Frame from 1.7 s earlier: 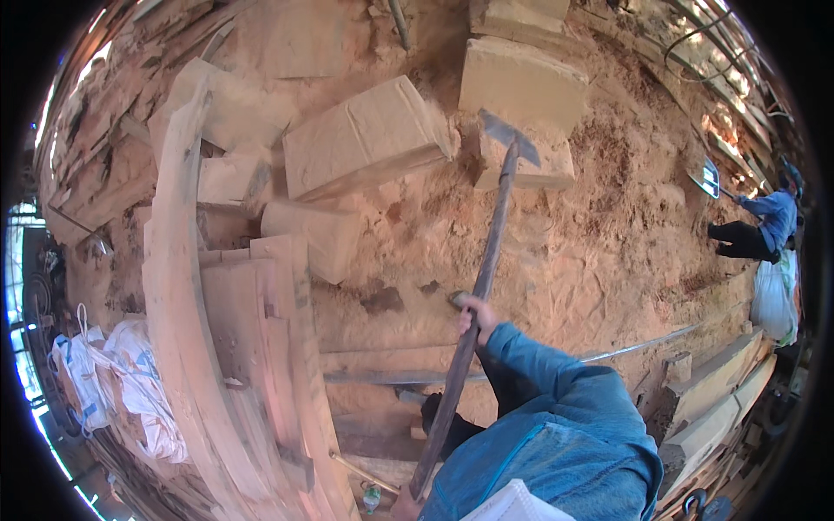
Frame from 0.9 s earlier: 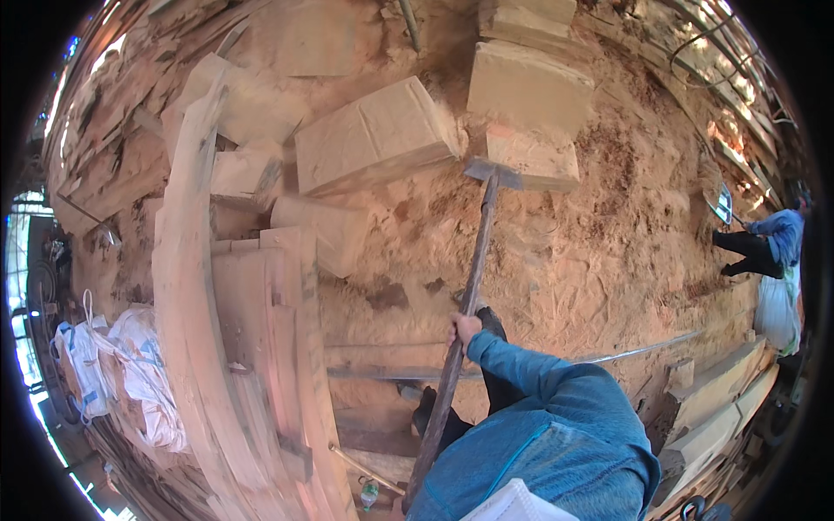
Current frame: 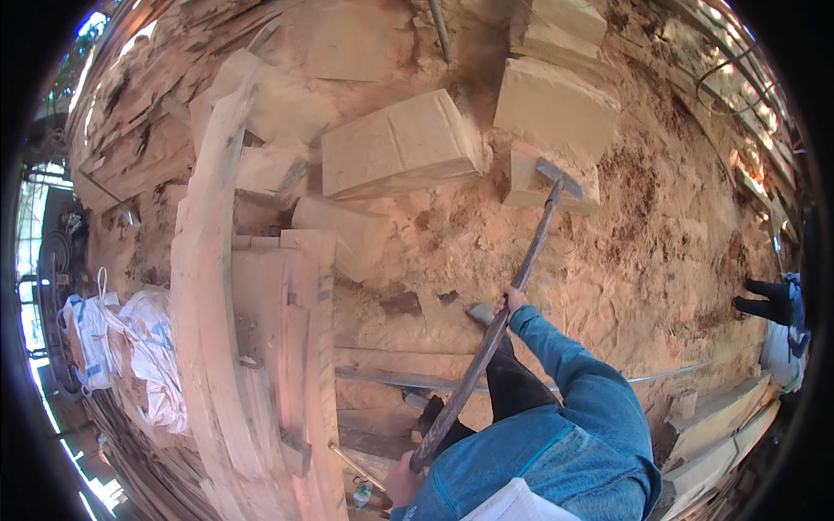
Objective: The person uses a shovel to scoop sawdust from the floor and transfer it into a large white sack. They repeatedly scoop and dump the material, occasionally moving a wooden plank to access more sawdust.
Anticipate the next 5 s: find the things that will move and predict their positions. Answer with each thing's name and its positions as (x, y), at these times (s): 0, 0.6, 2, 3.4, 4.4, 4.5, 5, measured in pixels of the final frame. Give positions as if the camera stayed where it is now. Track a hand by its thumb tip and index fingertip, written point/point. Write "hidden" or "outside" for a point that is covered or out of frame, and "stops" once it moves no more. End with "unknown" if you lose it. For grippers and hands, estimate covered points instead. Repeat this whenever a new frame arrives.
long-handled metal shovel: (516, 287) (467, 196) (482, 150) (387, 35) (440, 115) (442, 127) (456, 146)
left hand: (423, 468)/(414, 456) (438, 426)/(426, 412) (473, 303)/(451, 271) (81, 147)/(80, 115) (362, 257)/(350, 244) (372, 279)/(358, 264) (423, 324)/(403, 315)
right hand: (503, 287)/(505, 294) (454, 191)/(455, 204) (468, 158)/(475, 163) (355, 77)/(363, 82) (429, 142)/(433, 143) (434, 152)/(438, 153) (448, 163)/(453, 164)

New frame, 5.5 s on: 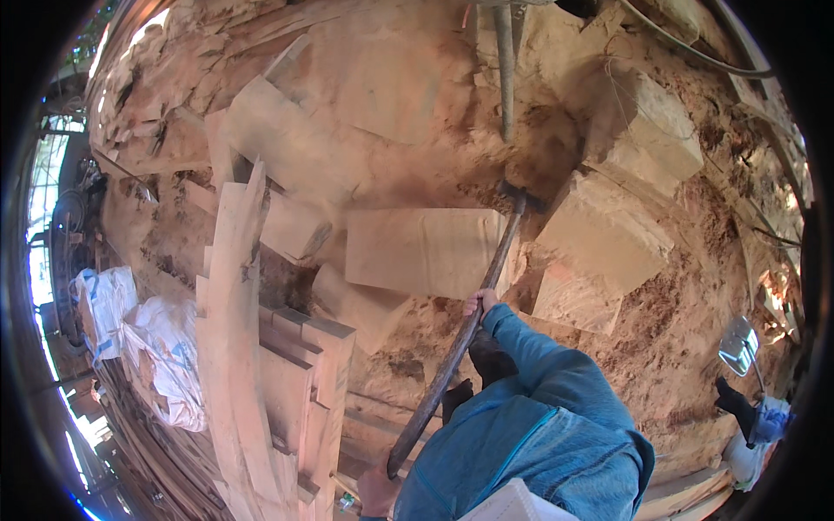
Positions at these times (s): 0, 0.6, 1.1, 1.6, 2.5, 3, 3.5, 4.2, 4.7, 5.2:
long-handled metal shovel: (483, 294) (479, 290) (492, 276) (500, 272) (484, 283) (494, 315) (445, 419) (307, 457) (211, 458) (191, 443)
left hand: (403, 469)/(389, 454) (382, 474)/(369, 453) (411, 443)/(407, 417) (419, 427)/(418, 402) (408, 435)/(406, 414) (401, 476)/(400, 456) (391, 502)/(385, 494) outside outside (244, 478)/(245, 470)
right hand: (474, 294)/(478, 298) (466, 290)/(472, 294) (488, 265)/(490, 269) (498, 253)/(501, 260) (483, 258)/(485, 267) (484, 301)/(489, 310) (468, 356)/(472, 363) (298, 386)/(302, 391) (199, 415)/(202, 416) (188, 426)/(190, 423)

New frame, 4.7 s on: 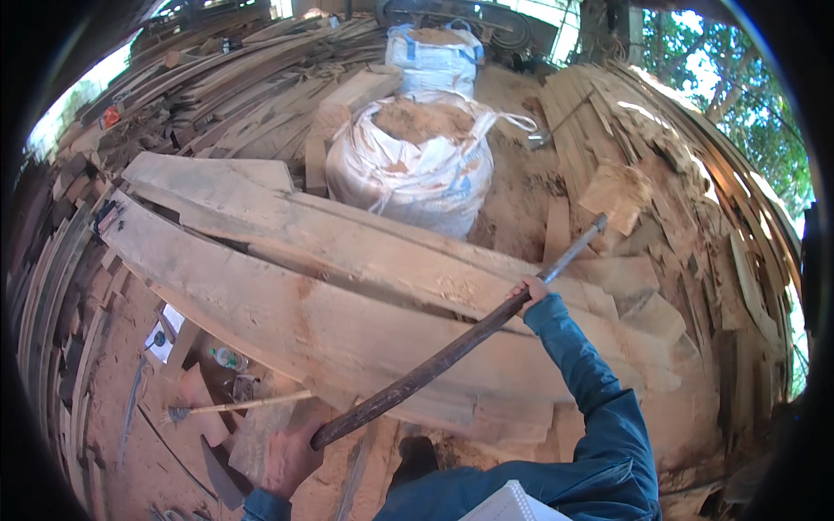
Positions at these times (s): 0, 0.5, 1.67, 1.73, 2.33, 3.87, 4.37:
long-handled metal shovel: (511, 306) (431, 204) (582, 418) (585, 429) outside (671, 489) (705, 510)
left hand: (321, 442)/(324, 427) (430, 333)/(426, 325) (338, 365)/(348, 363) (350, 361)/(359, 361) (497, 435)/(509, 437) unknown
right hand: (520, 275)/(523, 283) (424, 190)/(427, 196) (577, 393)/(572, 402) (579, 418)/(574, 426) outside (669, 496)/(668, 497) (675, 500)/(677, 496)

